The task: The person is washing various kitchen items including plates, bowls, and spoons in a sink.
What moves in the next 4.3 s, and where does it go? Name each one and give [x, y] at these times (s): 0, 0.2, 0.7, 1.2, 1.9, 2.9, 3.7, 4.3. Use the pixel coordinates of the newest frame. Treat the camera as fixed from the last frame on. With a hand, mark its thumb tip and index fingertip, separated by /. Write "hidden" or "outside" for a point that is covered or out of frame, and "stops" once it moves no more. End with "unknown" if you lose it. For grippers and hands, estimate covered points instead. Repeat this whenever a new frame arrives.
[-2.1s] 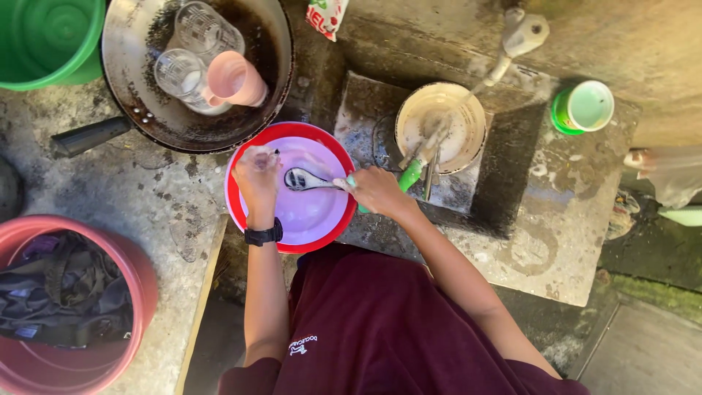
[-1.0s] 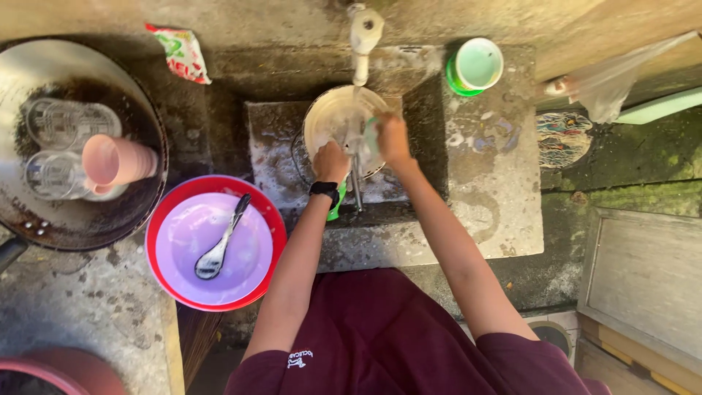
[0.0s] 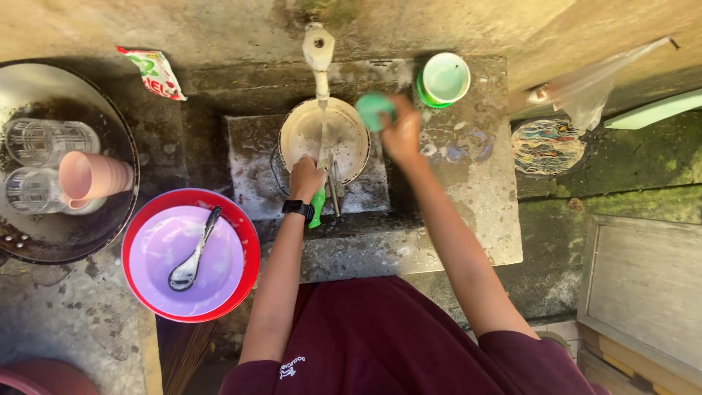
green sponge: [374, 110] [307, 168] [293, 156] [293, 134] [313, 159] hidden [307, 176] [288, 221]
green-handled knife: [321, 176] [309, 196] [298, 185] [292, 163] [304, 202] [321, 181] [285, 141] [273, 157]
left hand: [320, 172]/[311, 165] [318, 174]/[316, 170] [304, 194]/[310, 179] [290, 173]/[296, 161] [301, 189]/[314, 196] [317, 233]/[316, 211] [292, 165]/[315, 159] [272, 183]/[275, 178]
right hand: [382, 113]/[382, 101] [309, 168]/[307, 161] [297, 153]/[290, 148] [289, 126]/[299, 124] [320, 138]/[306, 154] [346, 83]/[362, 86] [305, 183]/[313, 178] [288, 222]/[283, 226]

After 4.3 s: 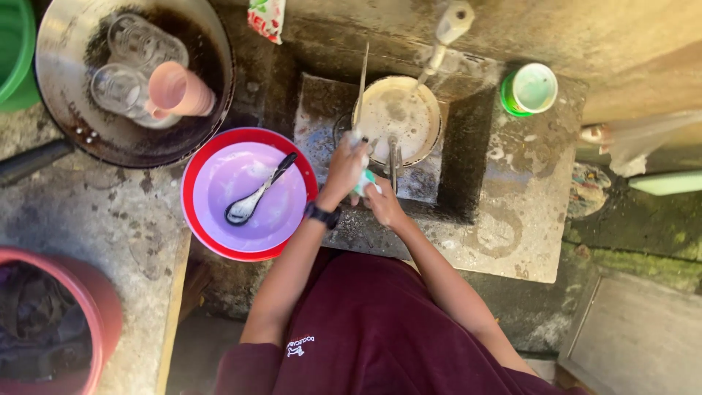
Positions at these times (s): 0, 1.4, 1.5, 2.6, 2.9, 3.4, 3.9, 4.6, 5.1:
green sponge: [365, 181] [396, 126] [396, 132] [394, 114] [427, 77] [421, 104] [388, 127] [391, 99] [406, 118]
green-handled knife: [360, 118] [261, 178] stops
metal spatula: [394, 162] [394, 162] [394, 159] [396, 122] [410, 121] [414, 129] [386, 147] [386, 138] [401, 127]
left hand: [361, 140]/[360, 138] [391, 143]/[388, 133] [395, 148]/[381, 123] [383, 159]/[384, 127] [385, 163]/[391, 133] [397, 162]/[392, 158] [386, 161]/[383, 168] [383, 143]/[387, 159] [385, 146]/[382, 169]
right hand: [366, 182]/[357, 185] [395, 144]/[397, 131] [401, 146]/[402, 133] [393, 114]/[396, 108] [423, 67]/[422, 82] [426, 87]/[418, 110] [380, 114]/[384, 107] [387, 82]/[393, 84] [434, 93]/[423, 90]

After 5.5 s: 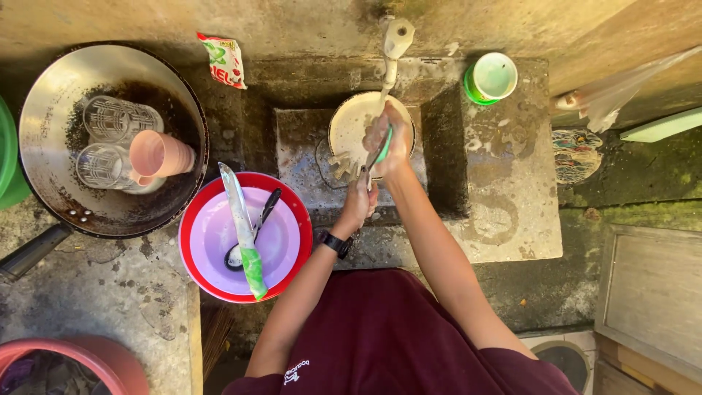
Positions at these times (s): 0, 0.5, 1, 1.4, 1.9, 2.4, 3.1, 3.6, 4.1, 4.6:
green sponge: [384, 146] [369, 135] [366, 144] [366, 127] [365, 107] hidden hidden [290, 215] [297, 212] [380, 148]
metal spatula: [369, 170] [373, 171] [368, 143] [368, 96] [332, 94] [317, 100] [358, 103] [246, 200] [245, 204] [255, 220]
left hand: [363, 172]/[370, 196] [375, 186]/[369, 199] [361, 143]/[362, 138] [370, 93]/[381, 94] [330, 86]/[353, 92] [323, 97]/[344, 104] [360, 125]/[351, 101] [263, 240]/[232, 212] [263, 234]/[240, 211] [367, 145]/[366, 142]
right hand: [392, 99]/[388, 120] [362, 122]/[374, 135] [366, 115]/[372, 113] [381, 91]/[386, 82] [359, 82]/[358, 86] [370, 107]/[367, 108] [357, 149]/[359, 135] [267, 193]/[258, 182] [275, 185]/[277, 191] [382, 144]/[376, 132]

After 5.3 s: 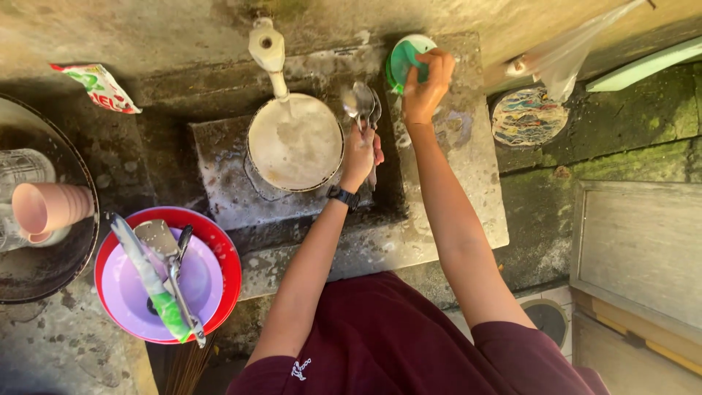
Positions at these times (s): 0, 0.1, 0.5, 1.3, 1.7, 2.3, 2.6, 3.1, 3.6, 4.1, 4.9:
green sponge: [407, 60] [421, 45] [403, 60] [326, 131] [310, 113] [275, 70] [280, 60] [306, 184] [325, 173] [299, 146] [356, 167]
bunch of metal spoons: [364, 123] [360, 124] [309, 147] [289, 168] [265, 175] [252, 183] [257, 185] [286, 189] [291, 203] [282, 185] [277, 199]
single metal spoon: hidden hidden hidden [312, 158] [297, 162] [273, 168] [272, 169] [284, 178] [295, 185] stops
cream enamel pot: [295, 143] [295, 143] [295, 143] [295, 143] [295, 143] [295, 143] [295, 143] [306, 144] [300, 168] [293, 175] [306, 174]
white plastic tap handle: [267, 45] [267, 45] [267, 45] [267, 45] [267, 45] [267, 48] [273, 54] [274, 62] stops
left hand: [372, 126]/[375, 127] [369, 130]/[370, 131] [320, 149]/[320, 149] [305, 173]/[298, 173] [286, 194]/[282, 191] [273, 182]/[260, 185] [275, 184]/[266, 189] [302, 198]/[294, 189] [300, 203]/[290, 196] [296, 200]/[295, 202] [295, 199]/[286, 202]
right hand: [414, 66]/[417, 58] [420, 61]/[424, 54] [403, 63]/[406, 56] [323, 133]/[318, 122] [285, 163]/[283, 156] [259, 67]/[254, 25] [255, 52]/[288, 48] [317, 187]/[315, 170] [319, 177]/[317, 168] [284, 135]/[303, 153] [343, 169]/[359, 158]

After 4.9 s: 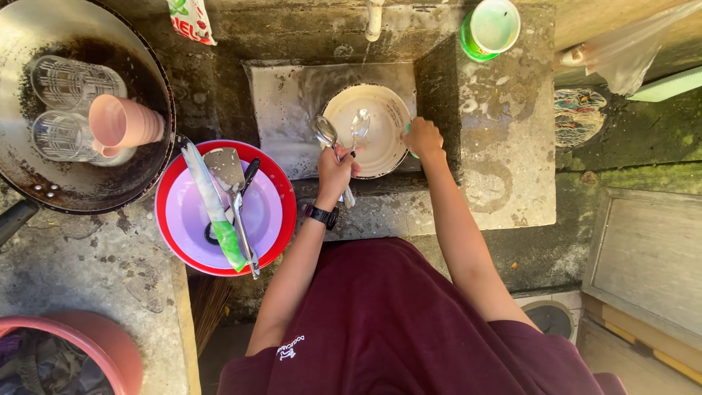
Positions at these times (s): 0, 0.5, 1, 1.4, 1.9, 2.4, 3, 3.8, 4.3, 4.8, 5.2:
green sponge: [409, 134] [357, 108] [387, 126] [376, 101] [365, 121] [361, 135] [356, 133] [346, 130] [385, 133] [381, 102] [376, 103]
bunch of metal spoons: [333, 150] [350, 143] [345, 159] [334, 163] [338, 142] [343, 143] [284, 144] [331, 153] [351, 160] [363, 155] [361, 150]
single metal spoon: [358, 134] [361, 140] [364, 146] [367, 152] [370, 128] [374, 101] [269, 151] [244, 193] stops
left hand: [350, 154]/[342, 154] [362, 160]/[360, 164] [360, 153]/[345, 150] [352, 175]/[341, 167] [351, 152]/[349, 158] [358, 159]/[357, 169] [297, 160]/[307, 162] [341, 166]/[342, 166] [371, 155]/[377, 161] [378, 167]/[381, 164] [376, 161]/[376, 157]
right hand: [397, 134]/[413, 126] [345, 99]/[363, 115] [389, 79]/[379, 102] [358, 95]/[369, 101] [366, 95]/[361, 105] [363, 111]/[355, 132] [304, 183]/[305, 178] [323, 116]/[333, 131] [397, 92]/[372, 116] [366, 92]/[379, 114] [359, 90]/[372, 110]

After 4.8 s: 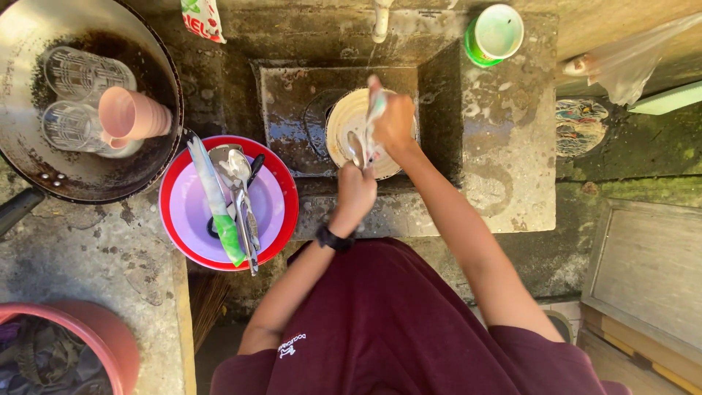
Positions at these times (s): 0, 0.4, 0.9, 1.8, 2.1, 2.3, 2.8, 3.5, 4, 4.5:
green sponge: [377, 105] [373, 105] [387, 103] [365, 129] [371, 112] [383, 112] [350, 140] [409, 95] [404, 91] [379, 117]
bunch of metal spoons: [359, 157] [356, 151] [342, 155] [340, 164] [351, 171] [344, 164] [347, 172] [368, 130] [372, 138] [356, 153]
left hand: [373, 168]/[376, 166] [371, 163]/[371, 159] [354, 156]/[363, 142] [359, 162]/[361, 160] [365, 171]/[365, 162] [349, 164]/[355, 159] [353, 149]/[354, 148] [376, 134]/[381, 146] [378, 150]/[381, 152] [367, 163]/[370, 172]
right hand: [363, 95]/[375, 117] [356, 93]/[369, 113] [400, 88]/[395, 81] [364, 132]/[366, 108] [369, 116]/[371, 120] [381, 124]/[388, 119] [355, 154]/[344, 135] [419, 78]/[404, 84] [426, 68]/[393, 80] [380, 111]/[381, 105]

